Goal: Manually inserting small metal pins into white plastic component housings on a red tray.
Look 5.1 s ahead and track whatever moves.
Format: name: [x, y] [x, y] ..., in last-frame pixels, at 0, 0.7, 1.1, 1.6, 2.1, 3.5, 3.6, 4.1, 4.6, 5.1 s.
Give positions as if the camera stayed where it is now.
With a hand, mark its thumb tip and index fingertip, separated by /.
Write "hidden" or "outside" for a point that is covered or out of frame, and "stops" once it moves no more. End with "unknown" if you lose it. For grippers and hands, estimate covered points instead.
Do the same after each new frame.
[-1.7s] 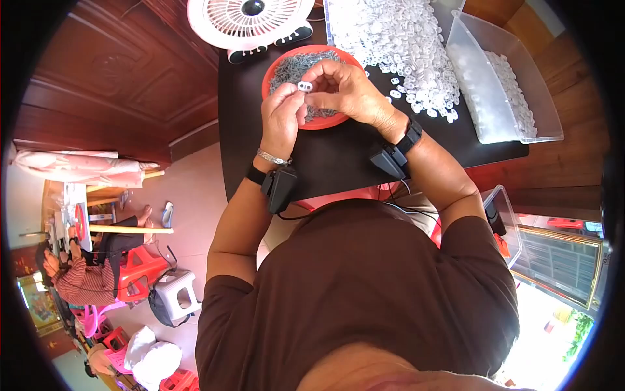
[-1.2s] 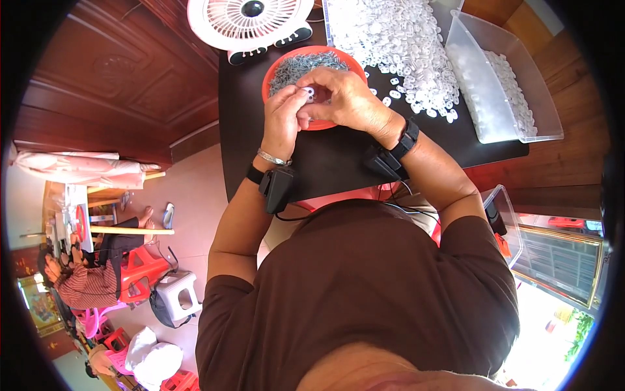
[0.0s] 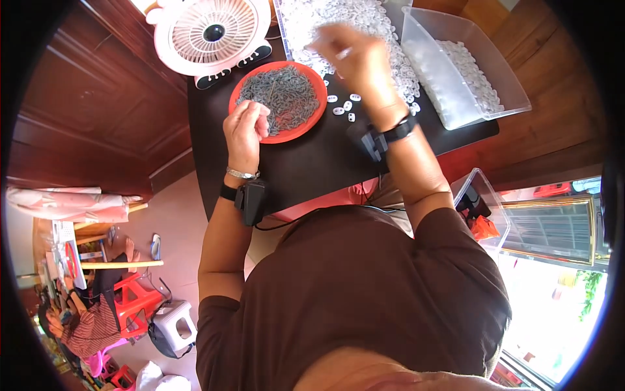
white oval plastic housing: hidden hidden hidden [304, 87] [281, 113] [266, 104] [266, 104] [272, 103] stops
left hand: [254, 104]/[267, 113] [264, 100]/[271, 113] [266, 103]/[274, 115] [273, 104]/[279, 111] [276, 106]/[278, 112] [266, 104]/[270, 115] [267, 105]/[271, 114] [271, 106]/[276, 108] [266, 105]/[274, 114] [272, 107]/[275, 111]
right hand: [310, 49]/[320, 33] [332, 73]/[328, 69] [331, 76]/[330, 75] [309, 84]/[302, 82] [281, 106]/[274, 101] [281, 99]/[286, 97] [282, 99]/[284, 97] [278, 102]/[275, 103] [278, 108]/[276, 109] [273, 101]/[278, 109]

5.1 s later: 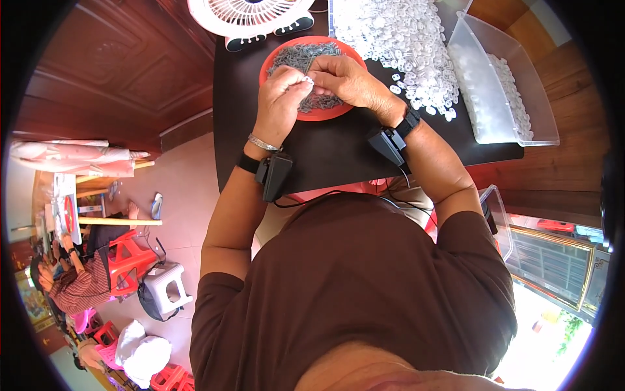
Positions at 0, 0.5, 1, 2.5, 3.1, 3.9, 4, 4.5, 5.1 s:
left hand: [306, 82]/[308, 86] [296, 77]/[302, 86] [294, 76]/[299, 87] [299, 77]/[301, 88] [302, 80]/[304, 92] [308, 87]/[306, 98] [307, 88]/[305, 98] [302, 82]/[304, 92] [302, 83]/[304, 93]
right hand: [308, 76]/[311, 85] [310, 80]/[310, 86] [307, 84]/[309, 85] [319, 65]/[329, 78] [315, 77]/[309, 76] [317, 81]/[316, 82] [317, 81]/[316, 80] [367, 36]/[369, 34] [359, 50]/[360, 45]

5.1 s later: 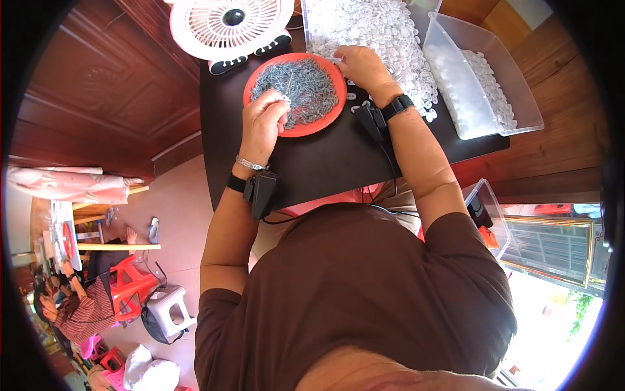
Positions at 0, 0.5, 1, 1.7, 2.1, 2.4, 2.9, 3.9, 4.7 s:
white oval plastic cover: hidden hidden [295, 79] [288, 85] [285, 92] [284, 92] [284, 91] [286, 95] [285, 97]
left hand: [284, 101]/[286, 110] [284, 101]/[286, 110] [279, 96]/[285, 106] [281, 99]/[286, 108] [283, 100]/[287, 110] [280, 98]/[289, 106] [280, 98]/[288, 106] [278, 95]/[290, 102] [272, 96]/[284, 104]
right hand: [337, 62]/[338, 57] [344, 61]/[340, 55] [304, 80]/[295, 72] [298, 87]/[288, 80] [294, 96]/[285, 87] [289, 101]/[283, 91] [289, 100]/[284, 90] [283, 110]/[279, 91] [282, 107]/[278, 96]

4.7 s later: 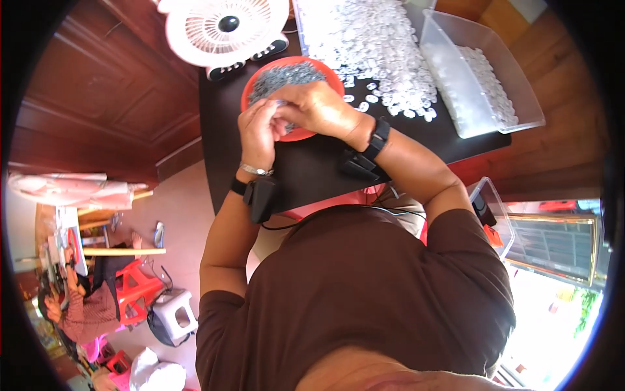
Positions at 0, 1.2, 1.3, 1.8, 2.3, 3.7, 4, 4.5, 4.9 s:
white oval plastic housing: hidden hidden hidden [298, 103] hidden [284, 103] [290, 108] [302, 116] [291, 105]
right hand: [279, 112]/[274, 101] [365, 117]/[368, 109] [365, 117]/[370, 109] [305, 94]/[306, 93] [288, 106]/[290, 105] [304, 88]/[304, 80] [309, 90]/[311, 87] [303, 89]/[303, 84] [297, 90]/[293, 89]

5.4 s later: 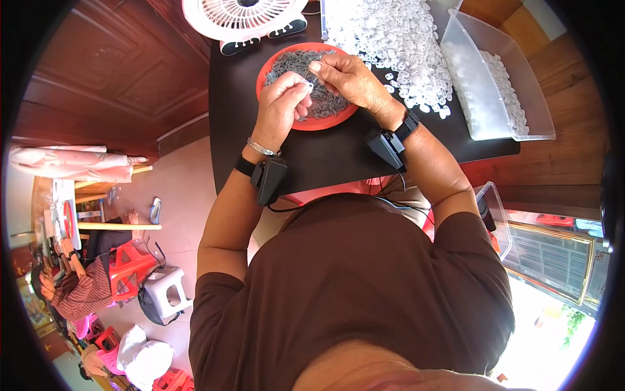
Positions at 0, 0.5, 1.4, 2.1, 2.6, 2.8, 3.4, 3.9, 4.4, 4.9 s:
left hand: [304, 84]/[308, 95] [303, 87]/[308, 94] [305, 89]/[305, 94] [311, 96]/[307, 97] [303, 87]/[301, 91] [304, 87]/[301, 90] [305, 89]/[302, 92] [307, 92]/[302, 94] [303, 84]/[302, 91] [305, 86]/[305, 92]
right hand: [310, 66]/[326, 85] [306, 79]/[309, 90] [317, 84]/[315, 85] [319, 89]/[318, 87] [315, 82]/[318, 86] [313, 92]/[316, 91] [315, 84]/[315, 83] [310, 83]/[315, 83] [387, 76]/[389, 71] [371, 74]/[373, 74]

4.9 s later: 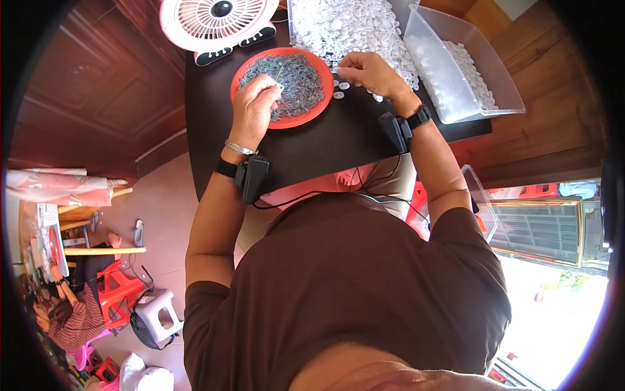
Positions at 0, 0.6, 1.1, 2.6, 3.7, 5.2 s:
white oval plastic cover: hidden [283, 76] [281, 78] [276, 80] [281, 89] hidden
right hand: [339, 72]/[341, 73] [288, 73]/[279, 72] [287, 75]/[280, 73] [280, 90]/[272, 78] [278, 98]/[277, 87] [334, 67]/[338, 64]

